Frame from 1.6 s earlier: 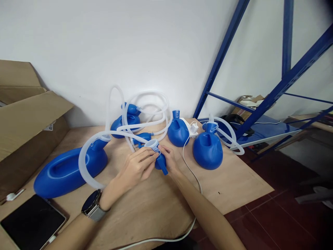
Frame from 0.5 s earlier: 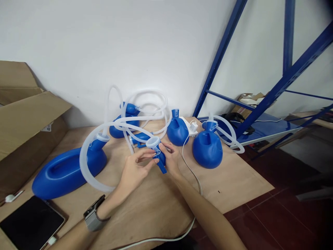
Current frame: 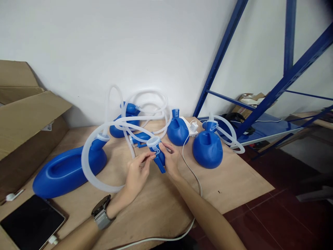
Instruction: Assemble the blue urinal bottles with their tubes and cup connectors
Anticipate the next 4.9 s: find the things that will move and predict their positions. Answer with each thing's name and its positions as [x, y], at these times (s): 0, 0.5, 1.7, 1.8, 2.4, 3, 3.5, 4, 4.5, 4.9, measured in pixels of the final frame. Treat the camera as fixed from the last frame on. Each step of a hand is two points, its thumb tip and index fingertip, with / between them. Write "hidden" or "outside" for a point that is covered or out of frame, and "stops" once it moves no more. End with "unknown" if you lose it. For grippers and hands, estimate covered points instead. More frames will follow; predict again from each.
blue cup connector with handle and clear lid: [158, 157] [158, 158] [157, 162] [157, 166] [151, 164] [144, 159] [144, 160] [143, 160] [146, 161] [125, 161]
left hand: [153, 156]/[155, 156] [150, 156]/[153, 157] [152, 163]/[157, 165] [152, 164]/[153, 166] [148, 149]/[144, 155] [145, 146]/[141, 152] [148, 152]/[146, 154] [148, 153]/[148, 154] [149, 156]/[151, 153] [121, 166]/[125, 151]
right hand: [159, 143]/[159, 143] [158, 143]/[159, 143] [151, 148]/[150, 149] [149, 149]/[148, 150] [156, 146]/[147, 146] [147, 152]/[145, 148] [145, 154]/[145, 147] [147, 156]/[145, 150] [150, 154]/[150, 149] [139, 149]/[140, 142]

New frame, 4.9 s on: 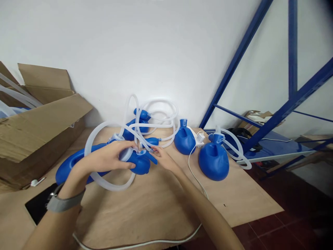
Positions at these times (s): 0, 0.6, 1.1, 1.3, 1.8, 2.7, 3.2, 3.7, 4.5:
blue cup connector with handle and clear lid: [139, 161] [112, 132] [122, 136] [120, 130] [120, 132] [144, 145] [127, 129] [131, 136] [130, 138]
translucent corrugated tube: [88, 147] [76, 167] [138, 63] [154, 70] [115, 79] [118, 62] [124, 96] [116, 119] [114, 118]
left hand: [136, 165]/[140, 152] [107, 137]/[103, 123] [120, 148]/[112, 126] [118, 138]/[107, 120] [116, 134]/[106, 123] [144, 153]/[134, 149] [122, 129]/[111, 127] [126, 130]/[119, 129] [122, 129]/[117, 130]
right hand: [149, 152]/[150, 146] [145, 145]/[144, 143] [192, 113]/[193, 113] [198, 116]/[202, 119] [167, 116]/[164, 120] [171, 116]/[162, 120] [172, 111]/[166, 113] [182, 116]/[180, 130] [190, 115]/[182, 130]

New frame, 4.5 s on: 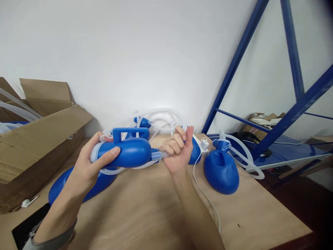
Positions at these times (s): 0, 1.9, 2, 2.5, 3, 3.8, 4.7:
blue cup connector with handle and clear lid: [126, 152] hidden [110, 152] [109, 155] [102, 163] [92, 147] [102, 142]
translucent corrugated tube: [107, 133] [118, 173] [118, 174] [115, 176] [109, 184] [114, 181] [117, 178]
right hand: [191, 124]/[183, 141] [148, 143]/[151, 147] [140, 154]/[141, 144] [137, 157]/[136, 153] [134, 169]/[132, 158] [142, 141]/[145, 154] [138, 139]/[142, 151]

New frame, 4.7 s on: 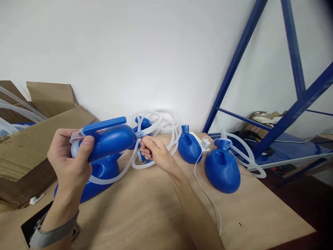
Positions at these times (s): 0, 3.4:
blue cup connector with handle and clear lid: [106, 141] [149, 145]
large blue urinal bottle: [98, 176] [112, 152]
translucent corrugated tube: [120, 176] [137, 189]
left hand: [92, 138]/[83, 139] [109, 133]/[104, 128]
right hand: [140, 138]/[144, 150] [143, 147]/[141, 127]

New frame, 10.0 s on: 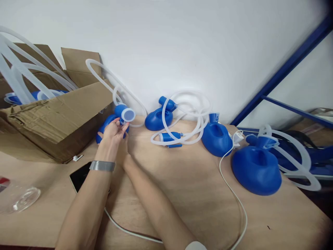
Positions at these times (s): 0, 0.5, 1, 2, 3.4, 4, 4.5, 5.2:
blue cup connector with handle and clear lid: hidden [120, 112] [122, 112] [128, 112] [148, 129] [130, 125] [131, 122] [141, 121]
large blue urinal bottle: [109, 129] [119, 129] [123, 130] [125, 128] [123, 134] [105, 136] [109, 137] [109, 137]
translucent corrugated tube: hidden [92, 64] [92, 65] [94, 68] [107, 56] [102, 55] stops
right hand: [110, 141]/[108, 129] [113, 145]/[109, 136] [107, 145]/[109, 135] [115, 146]/[115, 136] [143, 137]/[153, 128] [124, 153]/[130, 134] [165, 148]/[162, 143] [173, 147]/[172, 142]

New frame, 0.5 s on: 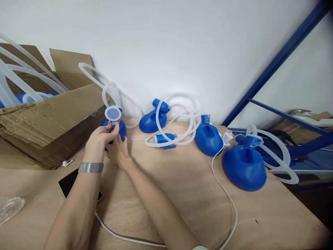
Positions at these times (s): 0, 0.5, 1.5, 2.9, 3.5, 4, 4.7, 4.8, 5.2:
blue cup connector with handle and clear lid: [113, 115] [116, 115] [122, 115] [142, 131] [123, 127] [125, 124] [134, 123] stops
large blue urinal bottle: [112, 132] [116, 132] [119, 131] [116, 137] [97, 139] [101, 139] stops
translucent corrugated tube: [83, 67] [84, 68] [85, 71] [98, 60] [94, 59] stops
blue cup connector with handle and clear lid: [165, 140] [165, 140] [165, 140] [165, 140] [165, 140] [165, 140] [164, 145] [165, 142] [172, 138]
right hand: [106, 148]/[102, 138] [99, 148]/[102, 138] [108, 149]/[108, 139] [137, 140]/[147, 130] [118, 156]/[124, 136] [159, 150]/[157, 145] [167, 148]/[166, 144] [170, 145]/[169, 143] [172, 136]/[168, 134]

